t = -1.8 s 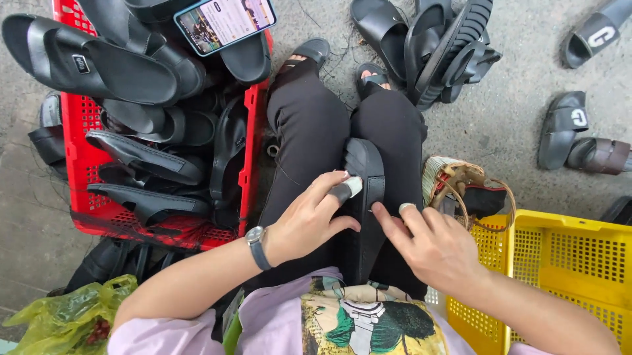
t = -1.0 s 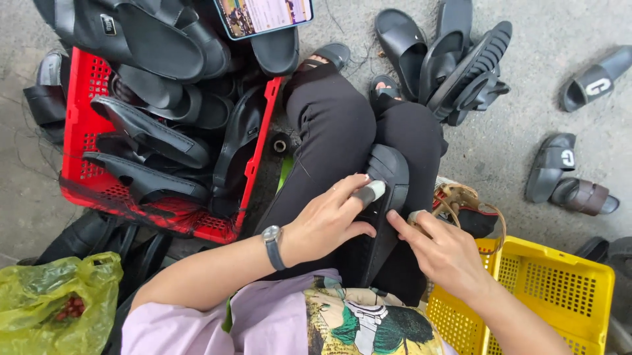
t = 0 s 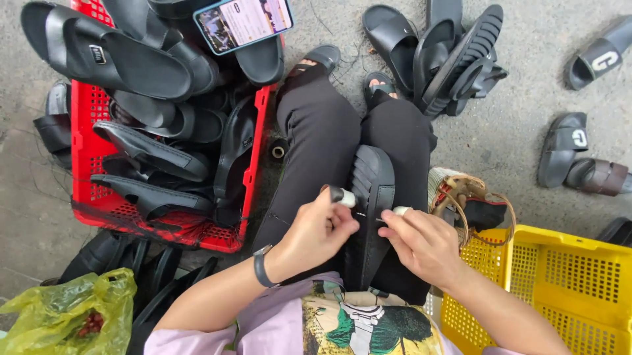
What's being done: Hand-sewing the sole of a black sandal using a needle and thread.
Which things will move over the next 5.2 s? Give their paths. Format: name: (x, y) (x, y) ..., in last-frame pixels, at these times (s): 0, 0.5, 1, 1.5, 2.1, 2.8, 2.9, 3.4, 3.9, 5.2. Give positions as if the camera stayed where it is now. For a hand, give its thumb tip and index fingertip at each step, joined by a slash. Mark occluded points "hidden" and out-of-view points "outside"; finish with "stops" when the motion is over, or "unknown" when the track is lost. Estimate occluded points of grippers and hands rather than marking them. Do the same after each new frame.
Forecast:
wooden-handled sewing needle (awl): (385, 221) (401, 243) (452, 219) (402, 225) (522, 238) (414, 231) (409, 231) (404, 216) (381, 210) (532, 245)
black sewing thread: (288, 221) (308, 211) (406, 221) (320, 205) (419, 218) (367, 167) (363, 169) hidden hidden (416, 210)
left hand: (355, 226)/(347, 216) (386, 227)/(367, 241) (377, 236)/(360, 234) (383, 240)/(366, 252) (387, 251)/(356, 254) (359, 106)/(361, 147) (350, 99)/(362, 134) (364, 209)/(348, 189) (364, 224)/(354, 186) (383, 245)/(348, 249)
right hand: (381, 229)/(386, 215) (422, 248)/(401, 234) (448, 231)/(440, 207) (419, 227)/(408, 217) (497, 247)/(502, 226) (396, 223)/(387, 221) (398, 221)/(390, 214) (415, 225)/(390, 205) (391, 217)/(380, 208) (510, 246)/(516, 224)

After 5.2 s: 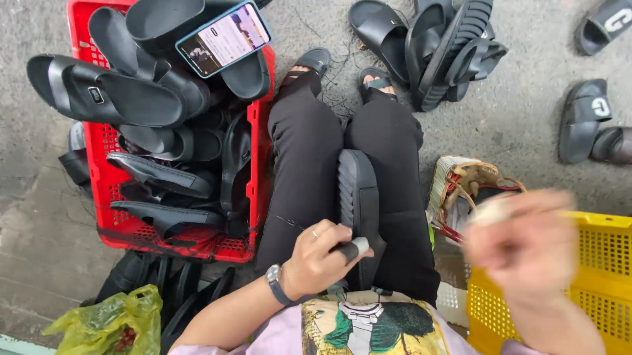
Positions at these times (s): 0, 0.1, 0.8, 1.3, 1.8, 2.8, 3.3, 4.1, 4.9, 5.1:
wooden-handled sewing needle (awl): (509, 242) (503, 216) (383, 229) (387, 214) (371, 210) (414, 236) (487, 225) (530, 204) (386, 218) (395, 205)
black sewing thread: (395, 213) (386, 208) (326, 177) hidden hidden (285, 214) (387, 211) (394, 211) (335, 174) (321, 186)
left hand: (371, 249)/(336, 256) (371, 253)/(333, 238) (304, 113)/(307, 142) (359, 221)/(333, 210) (357, 220)/(325, 206) (364, 217)/(370, 217) (373, 236)/(347, 247) (379, 252)/(333, 245) (305, 97)/(315, 133) (297, 146)/(274, 157)
right hand: (488, 244)/(491, 221) (490, 228)/(499, 218) (385, 223)/(373, 211) (399, 224)/(375, 207) (378, 215)/(363, 202) (431, 244)/(400, 228) (498, 239)/(478, 216) (517, 209)/(508, 195) (387, 216)/(377, 197) (403, 212)/(375, 195)

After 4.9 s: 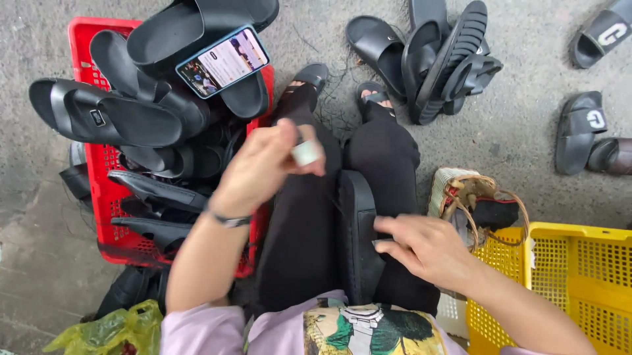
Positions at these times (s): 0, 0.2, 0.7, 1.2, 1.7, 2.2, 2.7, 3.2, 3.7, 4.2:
black slide sandal: (359, 235) (359, 236) (354, 240) (355, 232) (356, 224) (352, 228) (355, 230) (354, 229) (350, 217) (357, 227)
wooden-handled sewing needle (awl): (383, 242) (392, 228) (382, 230) (371, 221) (401, 221) (378, 222) (397, 221) (374, 221) (437, 228) (517, 196)
black sewing thread: (333, 200) (319, 208) hidden hidden hidden hidden hidden hidden (284, 219) (388, 212)
left hand: (302, 126)/(312, 159) (295, 169)/(273, 180) (349, 245)/(333, 209) (351, 241)/(331, 214) (349, 233)/(331, 213) (339, 246)/(327, 238) (353, 237)/(335, 219) (336, 228)/(336, 217) (354, 227)/(346, 243) (361, 247)/(333, 247)
right hand: (384, 239)/(374, 221) (400, 235)/(373, 219) (404, 239)/(370, 220) (375, 227)/(365, 218) (408, 230)/(370, 219) (382, 232)/(370, 215) (398, 228)/(363, 220) (375, 232)/(367, 212) (449, 239)/(410, 225) (414, 244)/(426, 245)

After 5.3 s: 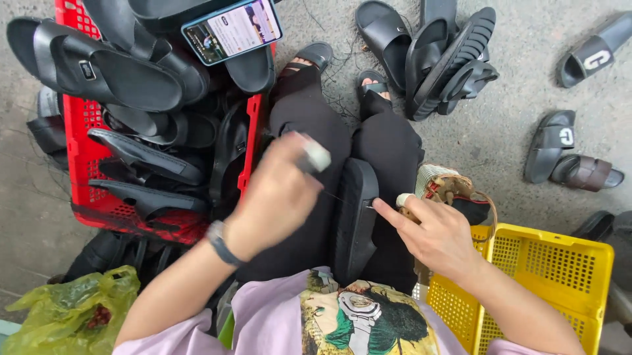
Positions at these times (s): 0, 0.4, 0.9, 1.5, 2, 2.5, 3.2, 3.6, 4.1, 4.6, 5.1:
wooden-handled sewing needle (awl): (393, 210) (390, 212) (387, 209) (377, 207) (384, 212) (392, 222) (408, 245) (405, 220) (395, 203) (377, 198) (379, 199)
black sewing thread: (334, 196) hidden hidden hidden hidden (296, 208) (328, 177) (350, 157) hidden hidden hidden
left hand: (311, 173)/(295, 168) (360, 214)/(338, 198) (359, 217)/(343, 184) (352, 218)/(336, 200) (352, 220)/(337, 204) (362, 227)/(352, 237) (361, 211)/(335, 226) (332, 57)/(349, 97) (350, 212)/(336, 189) (357, 208)/(333, 186) (350, 205)/(340, 200)
right hand: (400, 218)/(375, 202) (396, 220)/(374, 203) (387, 215)/(377, 205) (382, 213)/(374, 203) (387, 217)/(371, 205) (406, 230)/(394, 219) (395, 234)/(384, 229) (386, 210)/(376, 202) (405, 210)/(377, 193) (376, 204)/(374, 192) (382, 208)/(370, 192)

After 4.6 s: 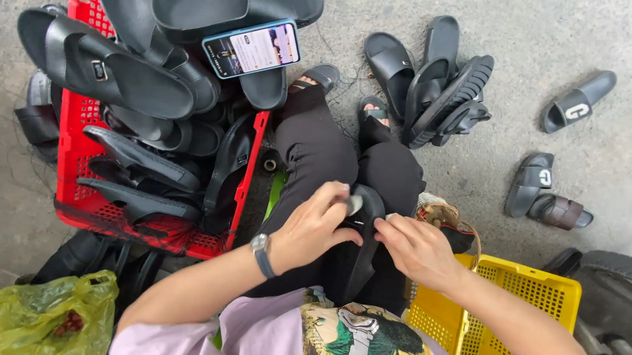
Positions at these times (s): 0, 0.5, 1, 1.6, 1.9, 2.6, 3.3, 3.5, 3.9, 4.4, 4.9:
black slide sandal: (360, 243) (360, 248) (361, 245) (362, 246) (367, 244) (370, 250) (372, 254) (371, 252) (368, 256) (366, 252) (362, 243)
wooden-handled sewing needle (awl): (381, 229) (385, 232) (384, 232) (386, 231) (422, 244) (405, 244) (391, 245) (383, 245) (385, 248) (393, 248) (408, 242)
black sewing thread: hidden hidden hidden hidden (296, 227) (304, 229) (310, 224) (303, 223) (304, 220) (335, 207) (369, 192)
left hand: (362, 238)/(341, 214) (357, 234)/(346, 228) (353, 280)/(343, 272) (354, 235)/(352, 223) (377, 239)/(350, 242) (372, 251)/(355, 263) (380, 243)/(364, 258) (371, 248)/(353, 256) (378, 245)/(360, 253) (367, 248)/(339, 237) (374, 116)/(383, 149)
right hand: (379, 235)/(379, 224) (386, 240)/(378, 225) (385, 238)/(383, 226) (385, 239)/(385, 224) (423, 244)/(396, 229) (417, 259)/(411, 241) (396, 252)/(389, 245) (394, 251)/(384, 246) (392, 252)/(382, 248) (382, 267)/(390, 227) (388, 233)/(381, 229)

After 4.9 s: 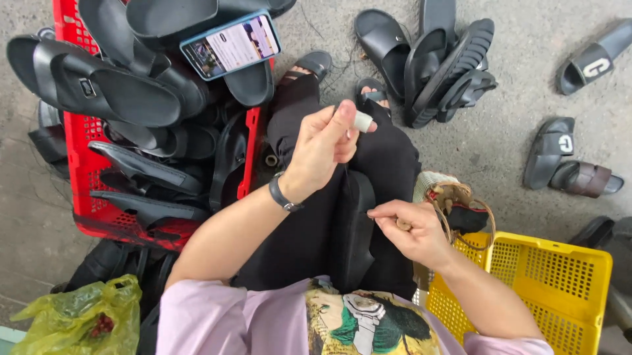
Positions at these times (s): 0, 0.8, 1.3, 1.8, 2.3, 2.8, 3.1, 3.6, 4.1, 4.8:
wooden-handled sewing needle (awl): (401, 224) (388, 228) (374, 219) (372, 222) (394, 226) (370, 223) (397, 224) (369, 220) (391, 228) (413, 266)
black sewing thread: (348, 177) hidden hidden hidden hidden hidden hidden hidden hidden (378, 236)
left hand: (343, 98)/(357, 131) (355, 234)/(335, 215) (355, 234)/(334, 212) (335, 219)/(335, 212) (346, 227)/(338, 211) (339, 221)/(325, 213) (339, 230)/(332, 217) (344, 226)/(334, 218) (340, 231)/(334, 216) (332, 242)/(318, 251)
right hand: (381, 216)/(372, 213) (392, 241)/(369, 220) (375, 226)/(364, 211) (372, 228)/(370, 215) (391, 234)/(371, 221) (368, 228)/(363, 215) (393, 233)/(369, 218) (368, 226)/(357, 215) (386, 235)/(365, 222) (383, 265)/(383, 268)

